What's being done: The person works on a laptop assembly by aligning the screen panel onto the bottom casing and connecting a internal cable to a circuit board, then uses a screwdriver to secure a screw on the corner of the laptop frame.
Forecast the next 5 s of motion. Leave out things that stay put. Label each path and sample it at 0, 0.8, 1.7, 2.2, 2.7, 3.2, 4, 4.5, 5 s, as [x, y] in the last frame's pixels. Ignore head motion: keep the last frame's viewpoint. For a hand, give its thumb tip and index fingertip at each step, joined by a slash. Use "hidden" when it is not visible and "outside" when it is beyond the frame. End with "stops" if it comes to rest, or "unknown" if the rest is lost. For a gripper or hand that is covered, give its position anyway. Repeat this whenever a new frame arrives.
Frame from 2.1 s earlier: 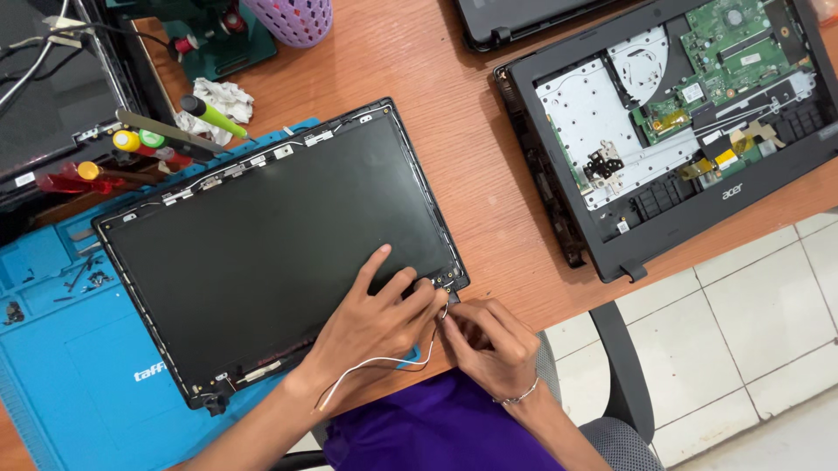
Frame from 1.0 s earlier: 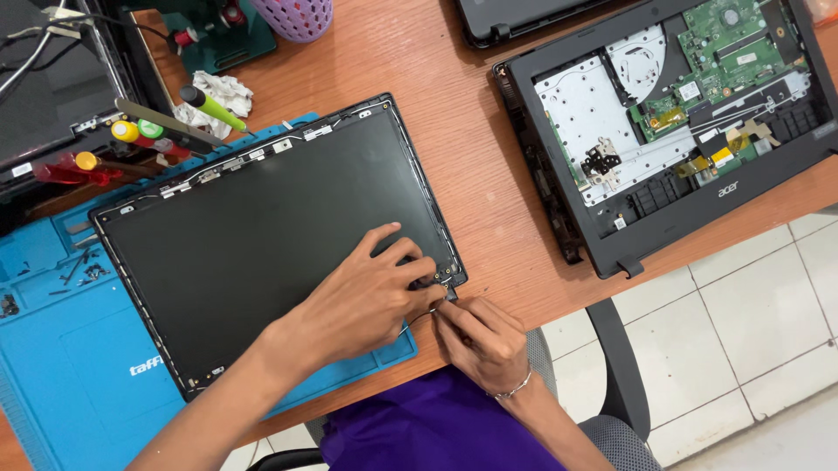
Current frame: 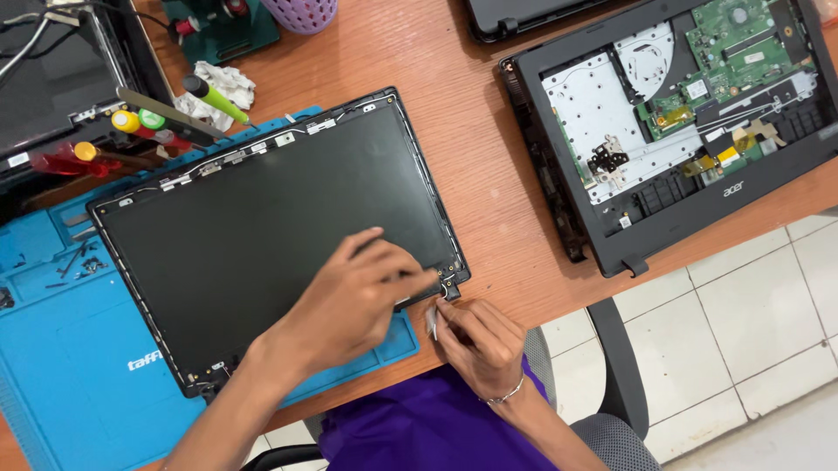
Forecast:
white and black antenna cable: [431, 321] [328, 340] [338, 334] [334, 336] [338, 330] [329, 335] [337, 328] [329, 330] [340, 293]
left hand: [390, 299]/[431, 280] [437, 321]/[429, 304] [438, 303]/[433, 294] [437, 303]/[433, 296] [437, 302]/[433, 302] [428, 302]/[426, 302] [417, 311]/[430, 293] [411, 317]/[425, 292] [419, 321]/[428, 296]
right hand: [436, 312]/[443, 301] [456, 301]/[454, 288] [465, 300]/[452, 289] [476, 306]/[452, 291] [479, 305]/[454, 292] [485, 307]/[450, 293] [490, 306]/[455, 291] stops

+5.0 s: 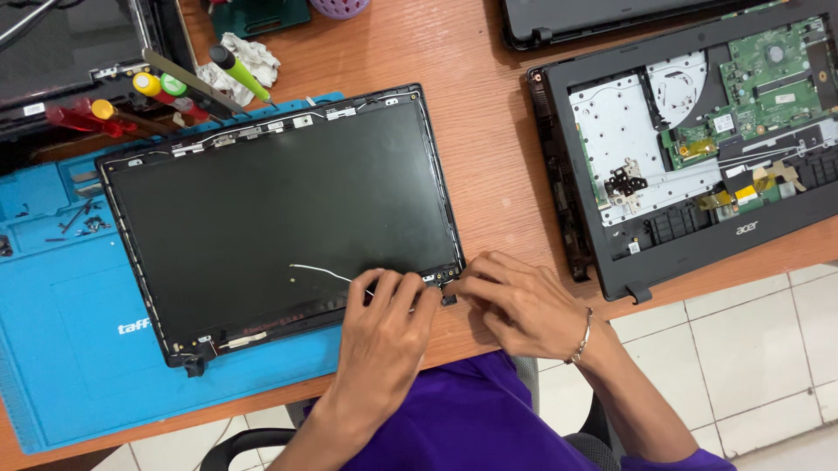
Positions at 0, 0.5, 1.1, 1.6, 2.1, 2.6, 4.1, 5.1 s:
laptop screen panel in black lid: [280, 225] [280, 225] [295, 226] [296, 226] [294, 224] [292, 223] [330, 223] [334, 218]
white and black antenna cable: [343, 277] [337, 312] [397, 335] [371, 355] [387, 355] stops
left hand: [419, 315]/[431, 291] [416, 328]/[426, 305] [388, 350]/[383, 342] [346, 355]/[340, 343] [278, 363]/[265, 348] [154, 327]/[121, 305] [171, 304]/[159, 273] [246, 381]/[231, 370]
right hand: [492, 314]/[456, 291] [486, 307]/[461, 287] [480, 267]/[471, 245] [473, 279]/[469, 244] [475, 269]/[470, 228] [471, 278]/[466, 216] [478, 224]/[498, 178] [486, 215]/[497, 186]

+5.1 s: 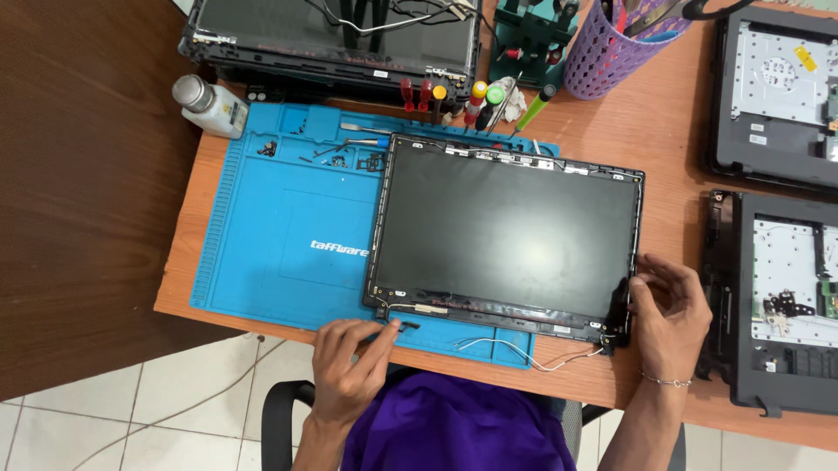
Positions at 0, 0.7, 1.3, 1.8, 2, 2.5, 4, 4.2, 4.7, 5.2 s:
laptop screen panel in black lid: [505, 235] [504, 236] [496, 237] [493, 247] [493, 247] [485, 247] [474, 248] stops
left hand: [393, 336]/[396, 320] [405, 345]/[402, 325] [375, 247]/[371, 219] [386, 251]/[377, 232] [385, 251]/[377, 233] [389, 239]/[375, 217] [407, 224]/[383, 196] [399, 209]/[381, 185] [433, 245]/[426, 201] [432, 245]/[427, 202]
right hand: [634, 279]/[651, 260] [634, 276]/[649, 258] [627, 282]/[657, 246] [640, 291]/[673, 252] [642, 292]/[671, 256] [645, 281]/[668, 245] [600, 250]/[651, 224] [626, 239]/[651, 220] [566, 268]/[595, 214] [604, 266]/[651, 217]

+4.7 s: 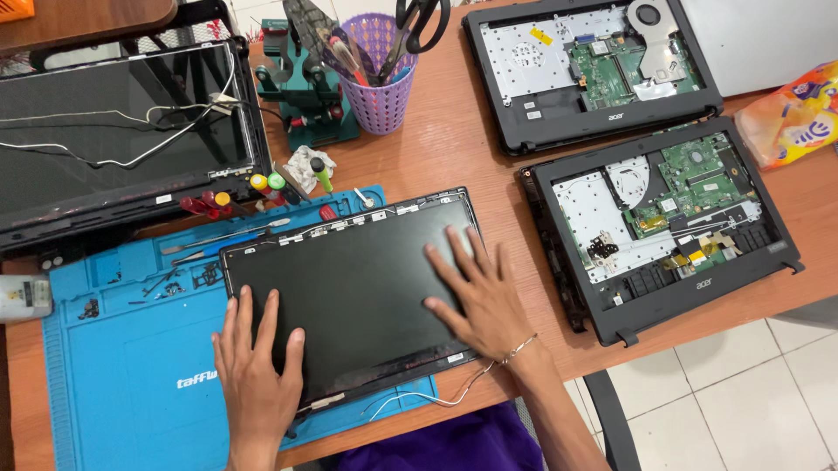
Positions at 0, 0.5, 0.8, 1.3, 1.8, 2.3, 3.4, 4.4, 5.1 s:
metal hinge with long thin bracket: [660, 238] [660, 238] [660, 238] [660, 238] [660, 238] [662, 248] [660, 254] [557, 239] [486, 262]
left hand: [299, 333]/[275, 295] [298, 333]/[277, 294] [296, 334]/[281, 303] [440, 276]/[438, 270] [612, 269]/[611, 235] [608, 268]/[603, 248] [624, 280]/[629, 263] [543, 346]/[546, 339] [509, 355]/[510, 347]
right hand: [426, 302]/[430, 244] [456, 287]/[475, 228] [492, 277]/[500, 258] [540, 306]/[539, 297] [663, 275]/[684, 251] [657, 275]/[671, 252] [669, 255]/[684, 240] [555, 271]/[562, 235] [494, 293]/[488, 263]

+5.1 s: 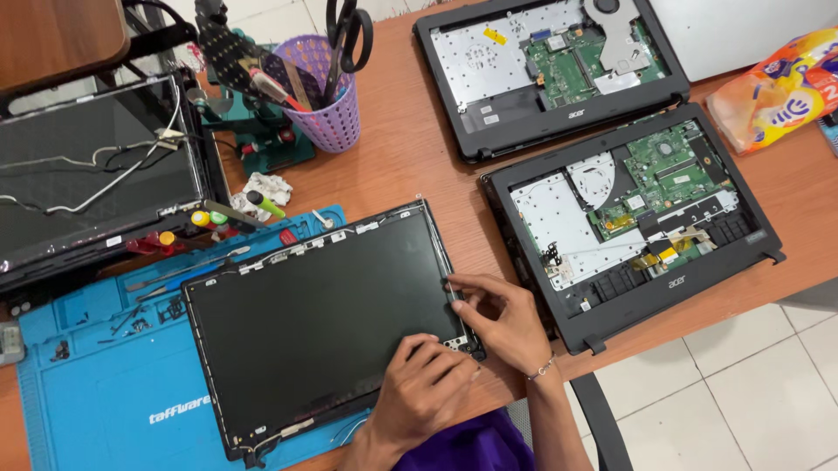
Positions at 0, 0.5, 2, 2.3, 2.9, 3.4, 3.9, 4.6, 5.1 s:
laptop screen panel in black lid: [327, 327] [327, 327] [327, 327] [327, 327] [327, 327] [327, 327] [337, 320] [355, 318] [350, 318]
metal hinge with long thin bracket: [445, 277] [443, 278] [444, 278] [441, 279] [441, 286] [441, 283] [446, 292] stops
left hand: [470, 374]/[470, 366] [482, 380]/[480, 370] [474, 384]/[473, 372] [474, 381]/[467, 371] [414, 281]/[403, 232] [424, 255]/[409, 214] [342, 294]/[327, 259] [182, 365]/[181, 337] [173, 361]/[172, 335]

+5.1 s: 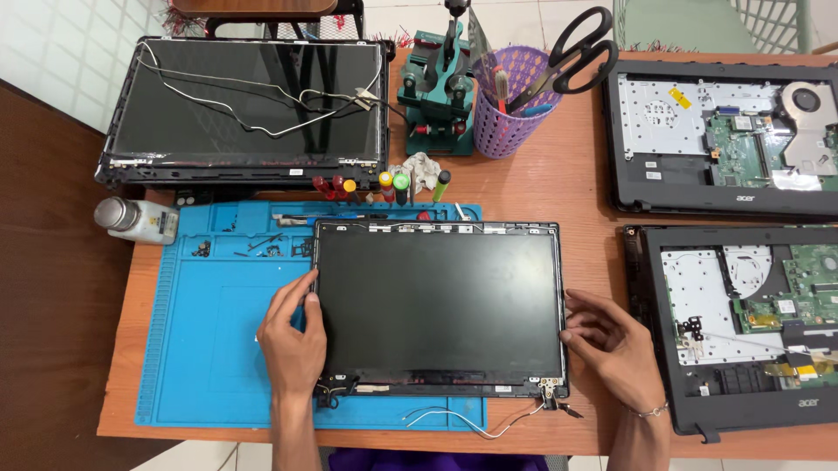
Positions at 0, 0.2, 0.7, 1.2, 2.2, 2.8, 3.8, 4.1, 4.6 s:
laptop screen panel in black lid: [440, 307] [439, 307] [435, 306] [426, 311] [428, 312] [426, 312] [421, 310] [416, 311] [427, 312]
left hand: [311, 294]/[313, 270] [312, 293]/[314, 270] [310, 287]/[312, 262] [307, 294]/[309, 270] [301, 213]/[303, 207] [291, 210]/[293, 203] [312, 275]/[305, 256] [311, 275]/[305, 257] [351, 277]/[343, 257]
right hand: [564, 338]/[570, 294] [562, 341]/[568, 297] [560, 331]/[566, 292] [557, 332]/[561, 288] [551, 322]/[551, 285] [550, 321]/[550, 285] [552, 281]/[552, 257] [549, 279]/[549, 256] [547, 264]/[556, 243]

